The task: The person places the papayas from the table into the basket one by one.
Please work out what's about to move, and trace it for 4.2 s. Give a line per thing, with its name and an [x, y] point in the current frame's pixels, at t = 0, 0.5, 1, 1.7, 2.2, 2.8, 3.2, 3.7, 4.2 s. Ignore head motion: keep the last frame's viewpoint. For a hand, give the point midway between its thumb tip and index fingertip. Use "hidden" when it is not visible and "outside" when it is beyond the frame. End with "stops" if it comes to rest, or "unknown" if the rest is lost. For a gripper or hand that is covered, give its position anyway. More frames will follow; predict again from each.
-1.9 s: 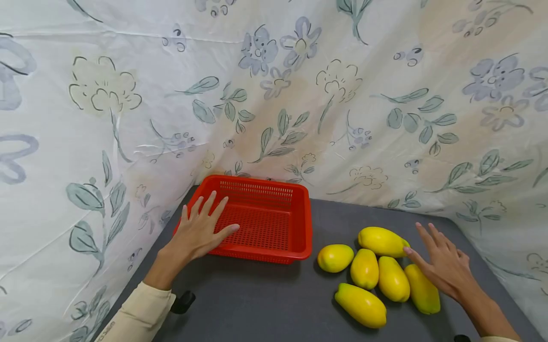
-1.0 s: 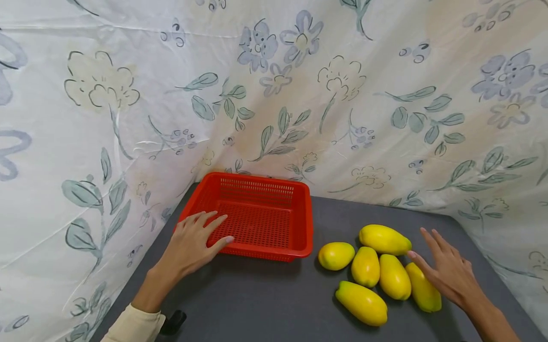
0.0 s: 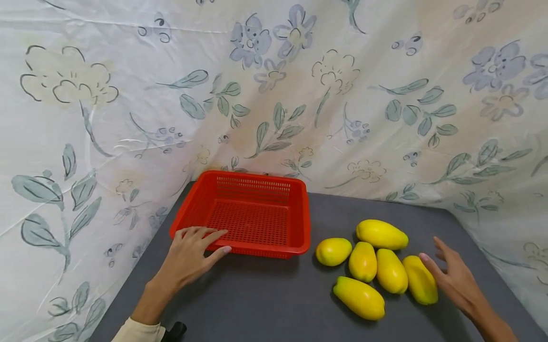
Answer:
yellow papaya with a greenish end: [420, 280] [420, 280] [420, 280] [418, 280] [419, 277] [421, 276] [422, 276] [421, 269] [416, 259]
right hand: [432, 245] [431, 252] [427, 257] [424, 263] [423, 262] [427, 261] [431, 261] [431, 255] [425, 247]

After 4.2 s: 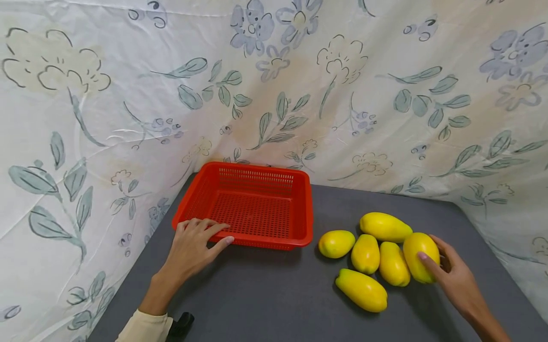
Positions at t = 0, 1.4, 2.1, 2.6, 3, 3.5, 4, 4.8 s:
yellow papaya with a greenish end: [421, 256] [397, 251] [384, 245] [376, 243] [369, 241] [363, 240] [353, 239] [337, 237]
right hand: [431, 244] [404, 236] [392, 231] [384, 230] [377, 228] [372, 227] [362, 226] [346, 224]

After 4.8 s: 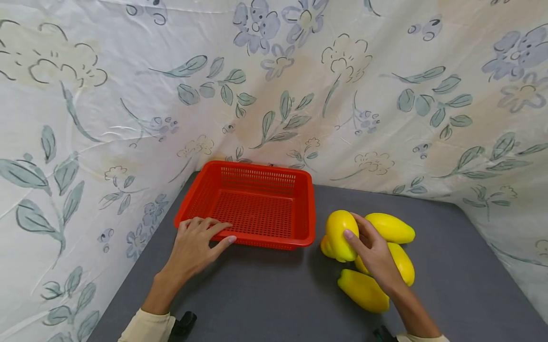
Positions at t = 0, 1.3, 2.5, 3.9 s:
yellow papaya with a greenish end: [342, 236] [323, 227] [229, 195] [229, 195]
right hand: [350, 223] [330, 215] [332, 216] [355, 220]

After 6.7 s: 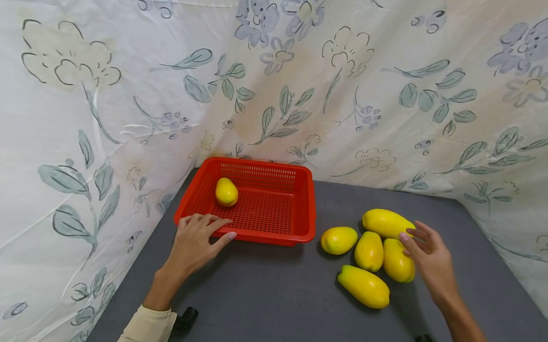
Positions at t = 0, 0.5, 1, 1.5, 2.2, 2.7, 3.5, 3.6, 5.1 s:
yellow papaya: [398, 260] [398, 260] [398, 260] [398, 260] [398, 260] [400, 261] [403, 254] [403, 251] [387, 238]
right hand: [413, 228] [419, 231] [415, 235] [408, 242] [404, 247] [409, 247] [414, 241] [414, 239] [400, 229]

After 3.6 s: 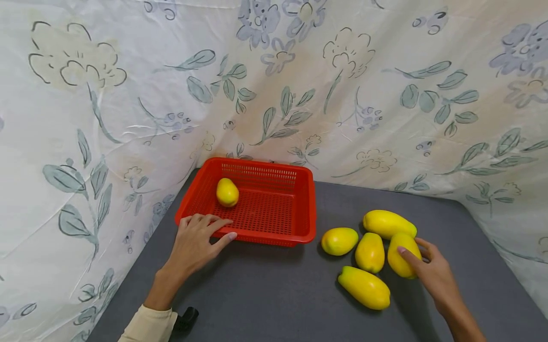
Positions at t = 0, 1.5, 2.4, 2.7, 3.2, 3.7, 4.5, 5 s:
yellow papaya: [404, 255] [390, 242] [377, 238] [373, 238] [370, 235] [365, 229] [351, 228] [341, 228]
right hand: [415, 240] [400, 230] [387, 227] [383, 226] [380, 225] [374, 218] [360, 215] [351, 216]

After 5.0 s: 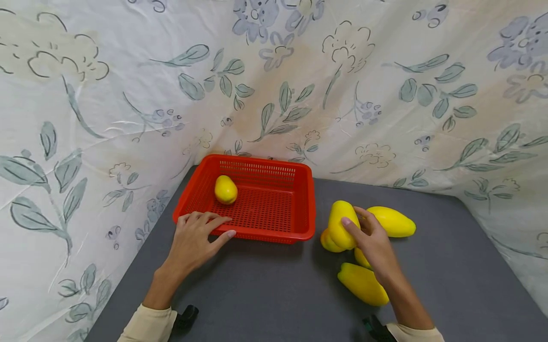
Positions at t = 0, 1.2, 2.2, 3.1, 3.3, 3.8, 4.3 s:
yellow papaya: [343, 224] [328, 217] [240, 217] stops
right hand: [352, 212] [335, 205] [332, 209] [346, 218] [350, 220] [355, 227] [361, 234]

